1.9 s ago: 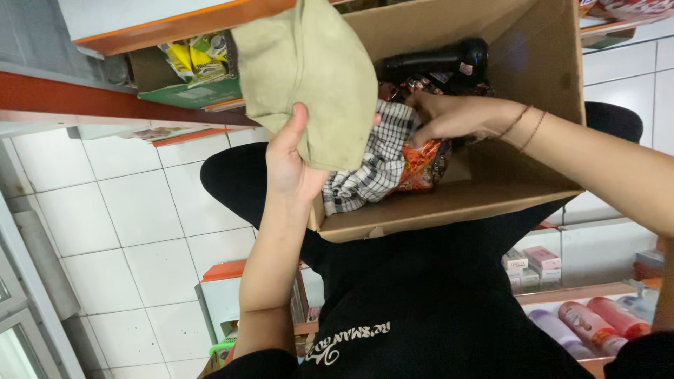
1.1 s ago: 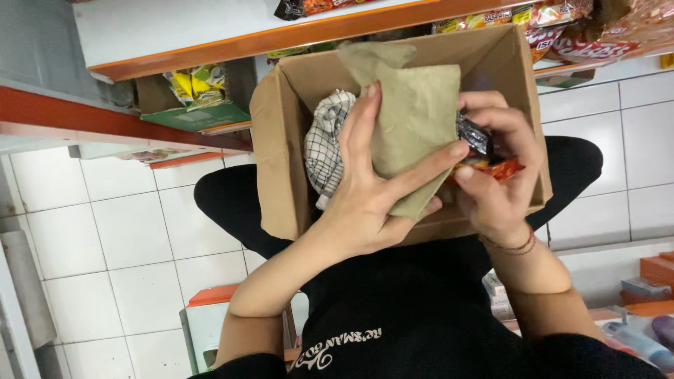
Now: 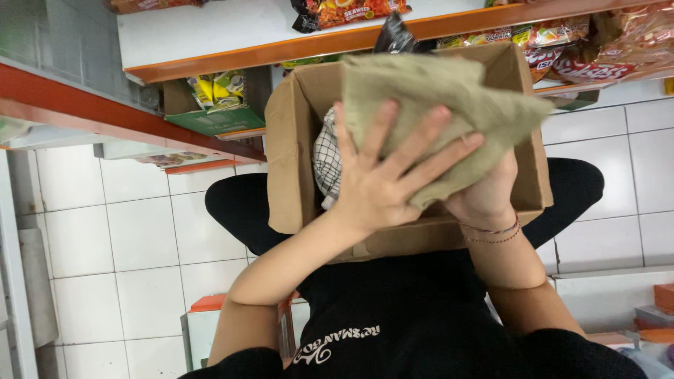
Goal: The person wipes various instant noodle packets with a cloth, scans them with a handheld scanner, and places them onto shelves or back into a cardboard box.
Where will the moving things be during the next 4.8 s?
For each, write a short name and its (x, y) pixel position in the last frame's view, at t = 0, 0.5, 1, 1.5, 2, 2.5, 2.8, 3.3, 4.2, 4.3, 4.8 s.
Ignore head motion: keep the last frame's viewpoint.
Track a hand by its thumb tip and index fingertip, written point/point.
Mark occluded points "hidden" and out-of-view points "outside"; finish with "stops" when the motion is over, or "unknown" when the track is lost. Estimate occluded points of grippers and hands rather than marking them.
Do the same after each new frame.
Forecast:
olive green cloth: (432, 121) (413, 162) (367, 75) (407, 135) (430, 112) (479, 119) (470, 146) (443, 139) (431, 145) (431, 145) hidden
black and white checkered cloth: (327, 158) (327, 158) (327, 158) (327, 158) (327, 158) (327, 158) (327, 158) (327, 158) (401, 165) (408, 162) (550, 171)
black and orange noodle packet: (411, 58) (492, 80) (433, 102) (472, 95) (484, 83) (496, 71) (557, 120) (557, 145) (531, 134) (529, 131) (464, 79)
left hand: (461, 181)/(477, 133) (406, 198)/(429, 173) (414, 165)/(401, 125) (383, 169)/(410, 149) (447, 176)/(468, 141) (463, 184)/(499, 159) (433, 183)/(468, 179) (416, 186)/(446, 141) (359, 143)/(382, 117) (353, 138)/(373, 122) (466, 217)/(486, 140)
right hand: (505, 109)/(453, 84) (620, 73)/(607, 2) (506, 94)/(522, 23) (535, 91)/(497, 63) (463, 133)/(439, 100) (559, 110)/(515, 75) (651, 117)/(611, 94) (660, 147)/(633, 102) (624, 131)/(593, 92) (624, 128)/(593, 89) (544, 117)/(485, 82)

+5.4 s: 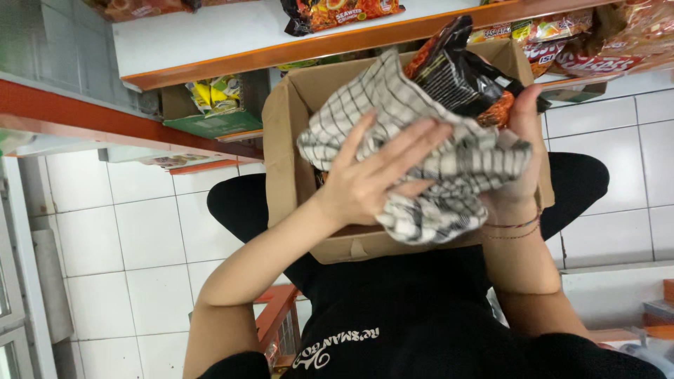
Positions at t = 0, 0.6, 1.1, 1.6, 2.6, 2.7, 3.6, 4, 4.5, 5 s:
black and white checkered cloth: (411, 153) (395, 145) (344, 162) (397, 172) (444, 140) (443, 151) (373, 183) stops
black and orange noodle packet: (458, 82) (497, 98) (451, 105) (451, 119) (456, 81) (457, 78) (482, 122) (475, 122) (559, 115) (556, 117)
black handheld barcode scanner: (431, 117) (431, 117) (431, 117) (431, 117) (431, 117) (431, 117) (431, 117) (431, 117) (431, 117) (454, 111)
left hand: (448, 168)/(450, 122) (406, 203)/(408, 189) (408, 187)/(410, 178) (417, 218)/(447, 233) (457, 132)/(471, 117) (459, 169)/(478, 157) (432, 132)/(442, 101) (407, 100)/(436, 111) (425, 98)/(431, 87) (403, 134)/(418, 103)
right hand: (539, 89)/(465, 83) (608, 84)/(556, 54) (512, 113)/(491, 80) (493, 97)/(451, 92) (518, 125)/(453, 88) (532, 110)/(469, 69) (488, 196)/(521, 106) (538, 163)/(569, 98) (578, 140)/(582, 124) (578, 146)/(587, 124)

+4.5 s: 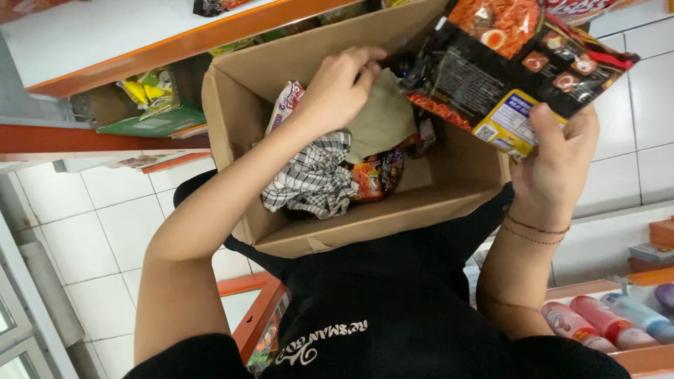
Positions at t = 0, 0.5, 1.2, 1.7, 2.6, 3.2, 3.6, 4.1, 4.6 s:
black and orange noodle packet: (516, 74) (516, 75) (507, 58) (437, 70) (391, 98) (390, 95) (355, 95) (345, 86) (382, 74)
black handheld barcode scanner: (398, 67) (394, 85) (367, 86) (284, 162) (273, 169) (295, 171) (287, 165) (304, 180) (341, 198)
left hand: (372, 69)/(381, 54) (366, 108)/(377, 70) (341, 130)/(344, 96) (343, 185)/(331, 146) (331, 177)/(328, 166) (343, 181)/(341, 165) (332, 182)/(320, 162) (324, 204)/(302, 175) (338, 220)/(319, 198)
right hand: (538, 103)/(544, 81) (540, 108)/(552, 80) (537, 91)/(512, 67) (440, 107)/(435, 69) (378, 139)/(388, 105) (375, 122)/(413, 85) (359, 143)/(403, 77) (380, 123)/(408, 63) (404, 86)/(434, 37)

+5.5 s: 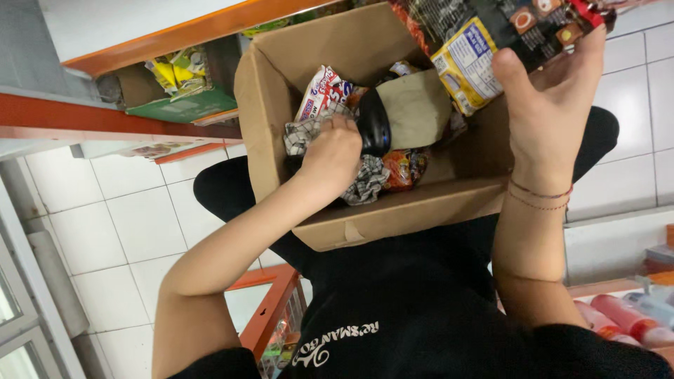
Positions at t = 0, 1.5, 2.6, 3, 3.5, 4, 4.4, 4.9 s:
black and orange noodle packet: (495, 37) outside outside outside outside outside stops
black handheld barcode scanner: (369, 126) (357, 143) stops
red and white Sukses's noodle packet: (326, 95) (326, 95) (326, 95) (340, 79) (349, 95) (378, 58) (376, 52) (273, 51)
left hand: (348, 157)/(345, 130) outside outside (351, 99)/(338, 96) (332, 79)/(335, 80) (365, 69)/(361, 53) (355, 101)/outside (283, 147)/(139, 86)
right hand: (497, 55)/(550, 8) outside outside (392, 33)/(402, 18) (386, 54)/(384, 35) (375, 94)/(364, 32) (411, 39)/(413, 9) (347, 114)/outside

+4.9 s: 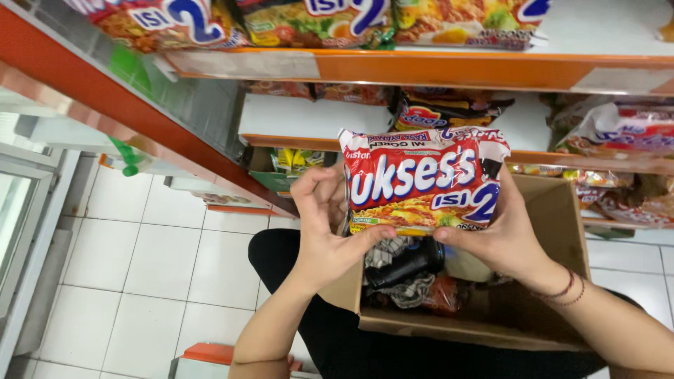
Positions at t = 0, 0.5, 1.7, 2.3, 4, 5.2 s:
black and orange noodle packet: (445, 295) hidden hidden hidden hidden (572, 300)
red and white Sukses's noodle packet: (421, 181) (171, 121) (54, 25) (77, 1) hidden hidden
left hand: (397, 237)/(337, 168) (161, 207)/(59, 203) (69, 88)/outside (122, 85)/(28, 49) (428, 308)/(435, 310) (555, 260)/(551, 251)
right hand: (436, 231)/(461, 155) (251, 201)/(254, 97) (196, 58)/(199, 13) (201, 49)/(157, 21) (492, 213)/(500, 220) (580, 303)/(590, 283)

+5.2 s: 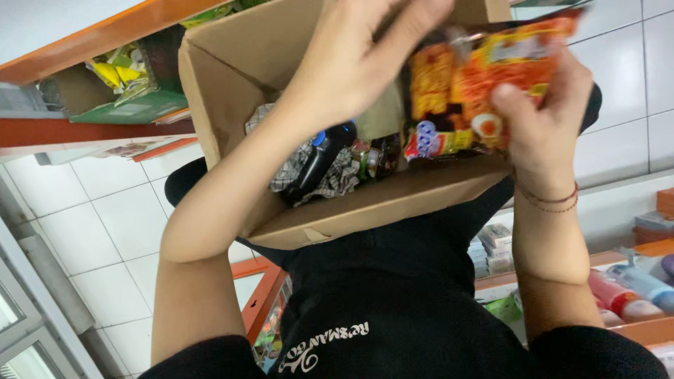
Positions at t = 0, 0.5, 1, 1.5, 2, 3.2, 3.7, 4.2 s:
olive green cloth: (381, 114) (393, 85) (383, 33) (410, 20) outside (365, 94) (349, 5) (362, 30)
black and orange noodle packet: (484, 89) (582, 64) (555, 55) (493, 69) (408, 87) outside (446, 62) (463, 71)
left hand: (427, 42)/(423, 32) (380, 122)/(423, 82) (364, 31)/outside (436, 94)/outside (383, 80)/outside (401, 136)/(415, 122) (414, 129)/(414, 29) (419, 98)/(426, 27)
right hand: (499, 87)/(511, 52) (640, 56)/(624, 18) (625, 35)/(599, 1) (493, 63)/(466, 46) (458, 31)/(398, 18) (583, 10)/outside (487, 55)/(451, 5) (478, 67)/(427, 28)

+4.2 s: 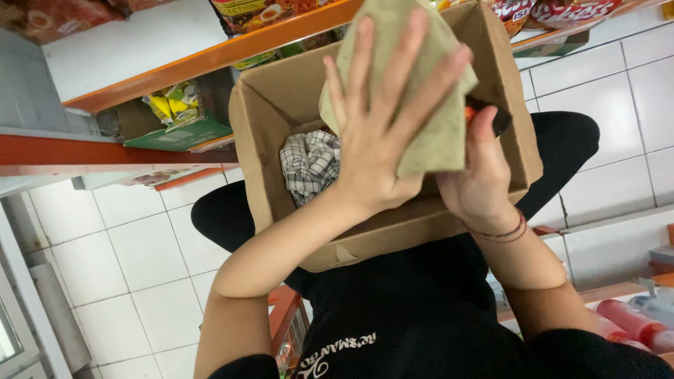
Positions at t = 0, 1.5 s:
olive green cloth: (405, 84) (402, 123)
black and white checkered cloth: (311, 165) (331, 183)
black and orange noodle packet: (482, 114) (533, 121)
left hand: (453, 136)/(464, 84) (327, 192)/(343, 151)
right hand: (495, 111)/(449, 80) (633, 113)/(586, 89)

